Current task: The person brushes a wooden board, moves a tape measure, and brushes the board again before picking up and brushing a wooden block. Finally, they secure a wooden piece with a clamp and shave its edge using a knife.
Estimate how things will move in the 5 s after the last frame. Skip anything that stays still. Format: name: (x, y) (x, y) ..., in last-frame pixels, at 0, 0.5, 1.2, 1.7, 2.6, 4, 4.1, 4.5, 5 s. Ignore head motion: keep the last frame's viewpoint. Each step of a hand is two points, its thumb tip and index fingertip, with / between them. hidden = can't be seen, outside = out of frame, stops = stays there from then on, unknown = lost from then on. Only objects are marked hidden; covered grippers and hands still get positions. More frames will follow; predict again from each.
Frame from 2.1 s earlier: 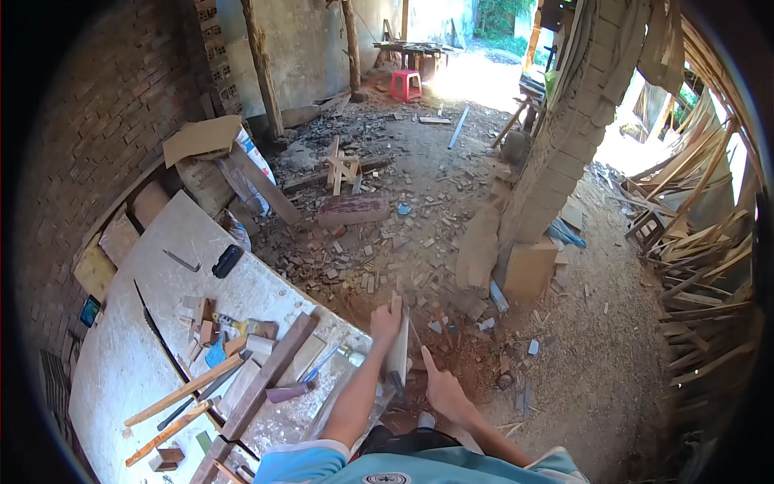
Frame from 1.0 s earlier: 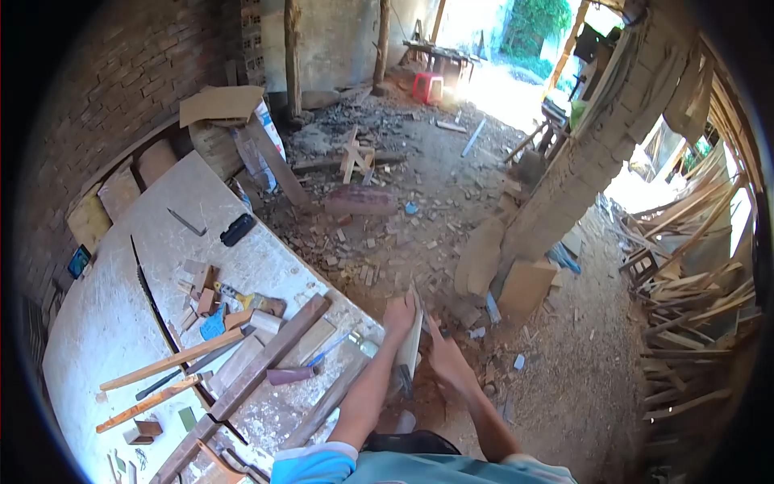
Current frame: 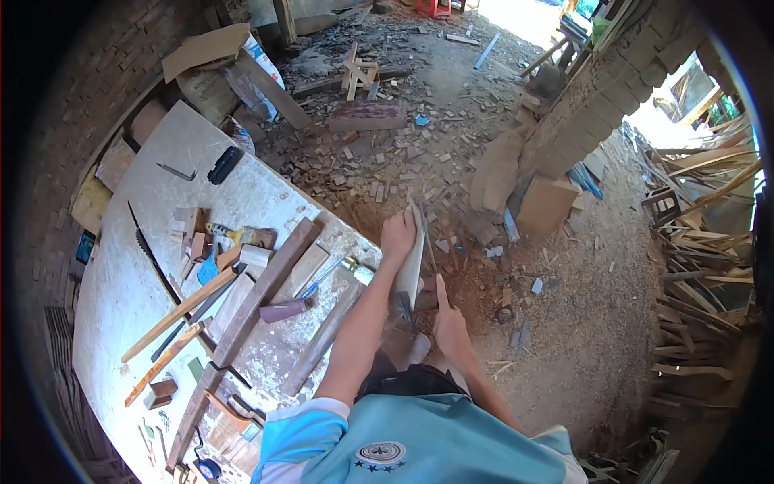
long flat metal file with dark handle: (432, 257) (425, 224) (428, 227) (431, 234) (426, 233) (477, 287) (520, 260) (425, 259) (463, 269)
left hand: (409, 207)/(406, 220) (411, 207)/(409, 224) (411, 211)/(407, 226) (411, 207)/(405, 222) (412, 207)/(406, 220) (411, 208)/(405, 221) (408, 212)/(403, 214) (450, 309)/(455, 312) (447, 339)/(437, 357)
right hand: (440, 314)/(444, 276) (427, 267)/(433, 231) (431, 278)/(439, 238) (437, 282)/(439, 246) (434, 262)/(438, 256) (497, 345)/(494, 348) (513, 325)/(507, 318) (455, 343)/(465, 306) (489, 236)/(466, 269)

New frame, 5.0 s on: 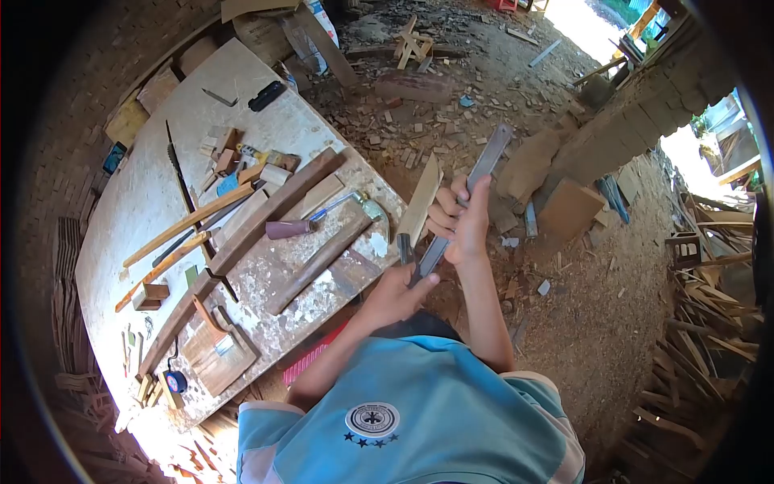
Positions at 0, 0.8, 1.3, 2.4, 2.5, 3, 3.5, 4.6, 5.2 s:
long flat metal file with dark handle: (461, 203) (513, 183) (474, 201) (435, 217) (435, 244) (431, 270) (353, 197) (445, 164) (436, 177)
left hand: (432, 275)/(420, 293) (480, 230)/(500, 261) (472, 251)/(469, 259) (442, 256)/(434, 255) (439, 276)/(432, 279) (432, 305)/(425, 313) (421, 196)/(425, 202) (443, 130)/(454, 155) (424, 141)/(440, 165)
right hand: (490, 174)/(463, 200) (533, 129)/(511, 140) (524, 157)/(511, 153) (463, 192)/(456, 193) (474, 181)/(467, 182) (526, 255)/(519, 253) (347, 92)/(341, 96) (418, 206)/(423, 212) (427, 228)/(426, 233)

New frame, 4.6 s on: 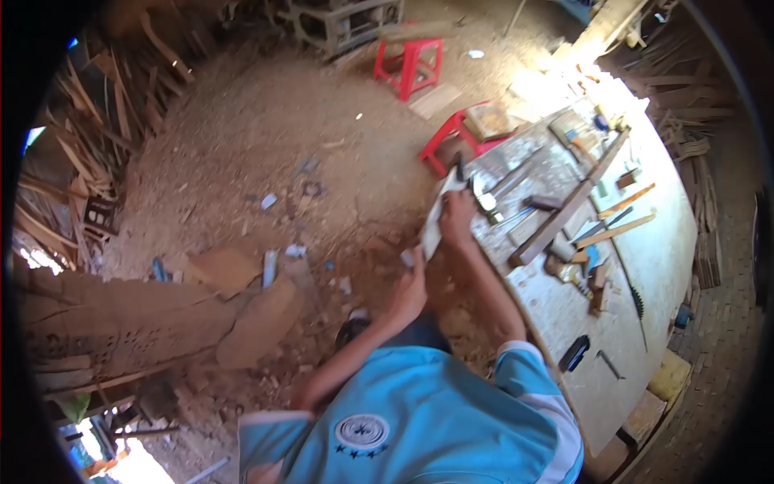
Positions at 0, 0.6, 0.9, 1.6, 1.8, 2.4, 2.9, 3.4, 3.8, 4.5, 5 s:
long flat metal file with dark handle: (424, 236) (433, 226) (436, 228) (425, 263) (425, 250) (416, 266) (421, 265) (428, 269) (364, 288) (426, 206) (424, 216)
left hand: (417, 286)/(412, 249) (439, 271)/(429, 236) (434, 266)/(428, 236) (425, 317)/(421, 282) (429, 296)/(419, 258) (410, 326)/(406, 283) (423, 329)/(412, 291) (435, 325)/(425, 285) (386, 327)/(382, 312) (419, 222)/(413, 231) (421, 224)/(416, 230)
right hand: (448, 205)/(445, 197) (441, 185)/(443, 180) (449, 187)/(447, 182) (442, 185)/(442, 183) (441, 186)/(441, 182) (441, 186)/(442, 183) (439, 185)/(442, 181) (439, 184)/(441, 183) (441, 252)/(442, 248) (426, 247)/(436, 219) (424, 262)/(433, 228)

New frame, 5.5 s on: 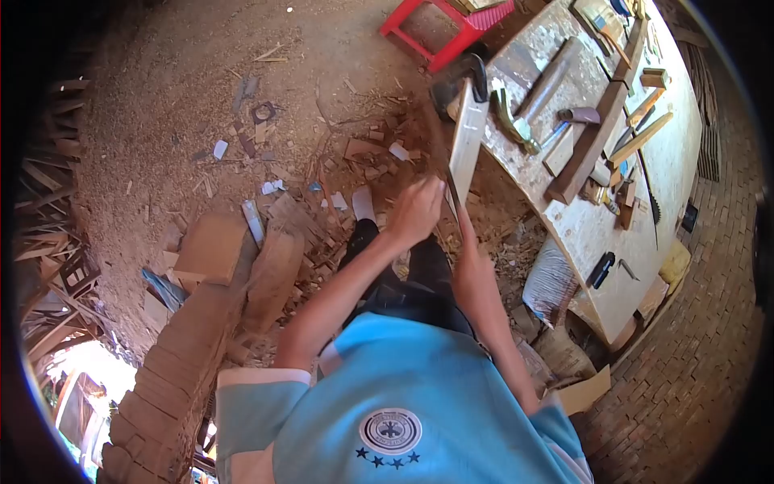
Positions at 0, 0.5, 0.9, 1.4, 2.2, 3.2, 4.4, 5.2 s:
long flat metal file with dark handle: (452, 189) (448, 182) (441, 157) (451, 195) (454, 184) (452, 187) (454, 224) (456, 205)
right hand: (463, 258)/(468, 213) (460, 247)/(465, 202) (449, 227)/(457, 183) (451, 260)/(463, 215) (461, 237)/(464, 190) (480, 266)/(476, 212) (450, 278)/(463, 245) (457, 256)/(460, 224)

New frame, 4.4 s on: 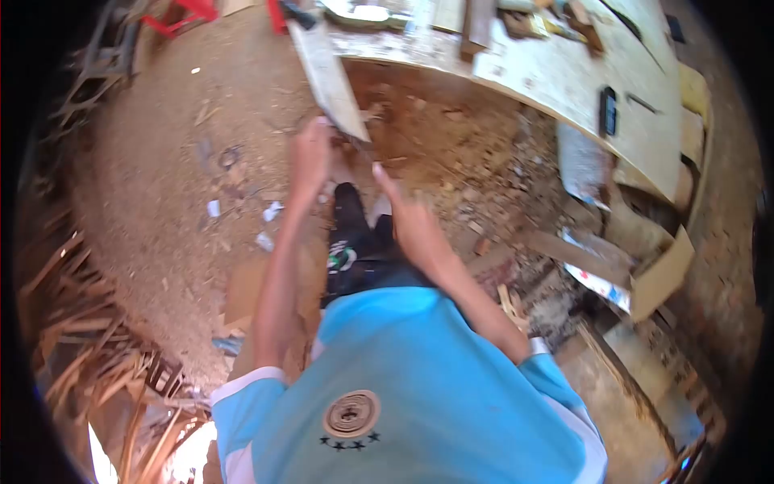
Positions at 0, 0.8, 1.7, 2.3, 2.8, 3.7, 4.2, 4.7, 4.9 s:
long flat metal file with dark handle: (358, 146) (335, 129) (369, 155) (368, 154) (383, 170) (374, 163) (373, 168) (374, 170) (377, 160)
right hand: (397, 203)/(378, 161) (373, 175)/(354, 142) (408, 210)/(390, 169) (401, 218)/(388, 171) (446, 264)/(431, 214) (443, 254)/(420, 205) (446, 245)/(415, 202) (454, 252)/(423, 204) (461, 243)/(431, 189)

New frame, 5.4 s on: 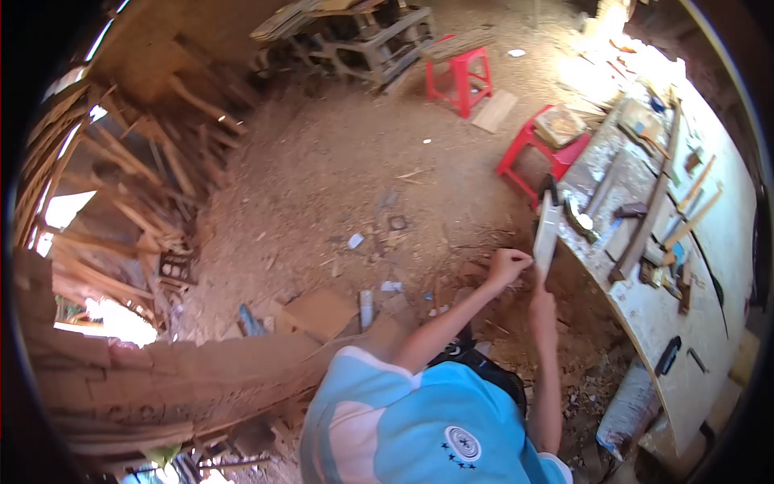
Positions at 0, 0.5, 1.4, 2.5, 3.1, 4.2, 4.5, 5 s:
long flat metal file with dark handle: (537, 272) (542, 292) (537, 270) (534, 283) (532, 302) (533, 279) (533, 272) (531, 262)
left hand: (529, 260)/(529, 261) (524, 262)/(525, 262) (527, 261)/(528, 260) (513, 269)/(512, 268) (594, 185)/(596, 168) unknown
right hand: (536, 297)/(539, 268) (538, 334)/(546, 303) (530, 334)/(546, 301) (527, 334)/(537, 301) (529, 345)/(540, 313) unknown

